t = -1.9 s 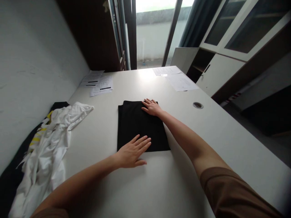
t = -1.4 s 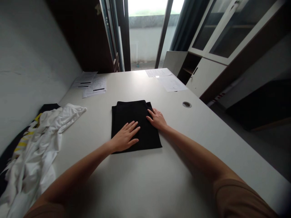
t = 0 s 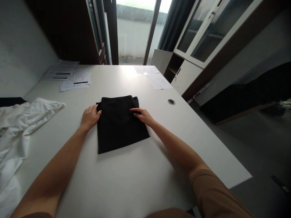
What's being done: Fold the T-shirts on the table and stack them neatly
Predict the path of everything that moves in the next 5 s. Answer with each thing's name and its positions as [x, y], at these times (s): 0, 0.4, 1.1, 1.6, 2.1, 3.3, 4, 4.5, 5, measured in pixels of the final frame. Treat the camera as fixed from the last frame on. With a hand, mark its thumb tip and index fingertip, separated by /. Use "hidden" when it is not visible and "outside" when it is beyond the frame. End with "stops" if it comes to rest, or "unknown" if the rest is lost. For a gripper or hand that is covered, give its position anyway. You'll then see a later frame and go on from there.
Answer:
folded black T-shirt: [121, 122] [138, 115] [170, 103] [168, 104] [170, 103] stops
white T-shirt: [16, 136] [16, 136] [16, 136] [16, 136] outside [102, 174] [94, 185] hidden hidden
left hand: [100, 110]/[98, 105] [101, 112]/[99, 106] [101, 112]/[100, 107] [100, 111]/[100, 106] [63, 117]/[59, 111] [120, 115]/[120, 115] [96, 118]/[95, 117] unknown
right hand: [135, 114]/[131, 109] [150, 107]/[146, 104] [180, 100]/[178, 96] [182, 104]/[183, 102] [169, 103]/[170, 99] [131, 114]/[132, 107] [130, 110]/[126, 108] [126, 113]/[124, 109] [124, 114]/[121, 113]

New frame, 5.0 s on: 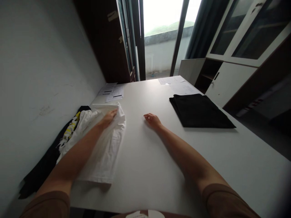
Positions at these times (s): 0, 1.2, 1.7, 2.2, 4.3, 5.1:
white T-shirt: hidden [122, 147] [123, 147] [116, 137] [130, 129] [126, 134]
right hand: [146, 117]/[144, 117] [135, 124]/[134, 118] [147, 116]/[148, 116] unknown

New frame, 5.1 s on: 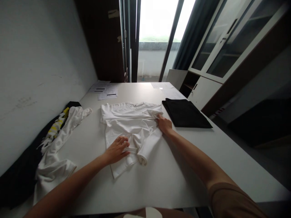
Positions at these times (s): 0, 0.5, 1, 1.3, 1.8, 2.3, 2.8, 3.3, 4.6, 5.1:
white T-shirt: [132, 130] [131, 136] [132, 143] [133, 139] [130, 137] [128, 138] [131, 143] stops
left hand: [130, 152]/[130, 148] [111, 168]/[107, 165] [130, 124]/[130, 124] [132, 120]/[130, 114] unknown
right hand: [159, 119]/[159, 118] [167, 120]/[168, 118] [156, 123]/[153, 122] [147, 131]/[145, 128] [145, 147]/[147, 148] [160, 155]/[167, 158] [169, 147]/[176, 152] [148, 115]/[148, 111] [150, 113]/[151, 111] [152, 113]/[155, 110]

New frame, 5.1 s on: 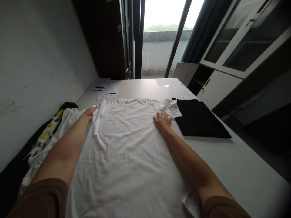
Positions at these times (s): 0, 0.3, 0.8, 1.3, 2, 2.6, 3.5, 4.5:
white T-shirt: [130, 150] [128, 149] [128, 151] [131, 149] [131, 148] [130, 142] [130, 137] [133, 135]
left hand: [100, 107]/[98, 108] [87, 111]/[83, 109] [90, 113]/[90, 110] [118, 115]/[114, 109] [119, 112]/[115, 106] [119, 108]/[117, 103] [118, 109]/[117, 107] [179, 199]/[189, 186]
right hand: [155, 117]/[158, 113] [155, 117]/[158, 113] [155, 117]/[158, 114] [155, 117]/[156, 114] [147, 112]/[148, 108] [146, 109]/[148, 104] [151, 106]/[152, 104] [163, 107]/[162, 105]

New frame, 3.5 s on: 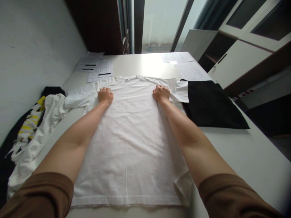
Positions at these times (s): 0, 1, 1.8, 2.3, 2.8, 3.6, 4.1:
left hand: [113, 94]/[112, 92] [186, 204]/[198, 189] [140, 131]/[144, 119] [139, 130]/[143, 119] stops
right hand: [155, 90]/[156, 88] [169, 91]/[168, 89] [183, 90]/[189, 85] [182, 90]/[188, 85] [184, 88]/[190, 83] [182, 88]/[184, 82] [181, 90]/[179, 86]

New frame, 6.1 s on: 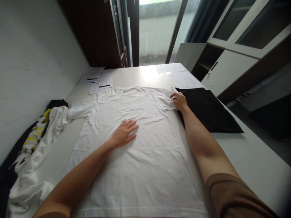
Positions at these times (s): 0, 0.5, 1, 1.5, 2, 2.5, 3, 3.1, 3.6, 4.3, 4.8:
white T-shirt: [130, 137] [130, 137] [130, 137] [130, 137] [129, 138] [127, 135] [127, 139] [126, 140] [110, 147] [106, 142] [106, 142]
left hand: [135, 135]/[139, 127] [135, 135]/[139, 127] [136, 135]/[139, 127] [135, 135]/[139, 127] [136, 135]/[140, 127] [176, 178]/[183, 165] [198, 198]/[200, 196] [193, 196]/[196, 195] [141, 202]/[150, 209] [125, 209]/[130, 212] [127, 208]/[131, 206]
right hand: [174, 99]/[171, 97] [176, 96]/[179, 92] [180, 96]/[182, 91] [179, 96]/[177, 92] [178, 96]/[176, 94] [182, 90]/[179, 91] [180, 89]/[178, 87] [179, 89]/[176, 86] [151, 82]/[154, 75] [125, 84]/[129, 79] [116, 88]/[122, 84]

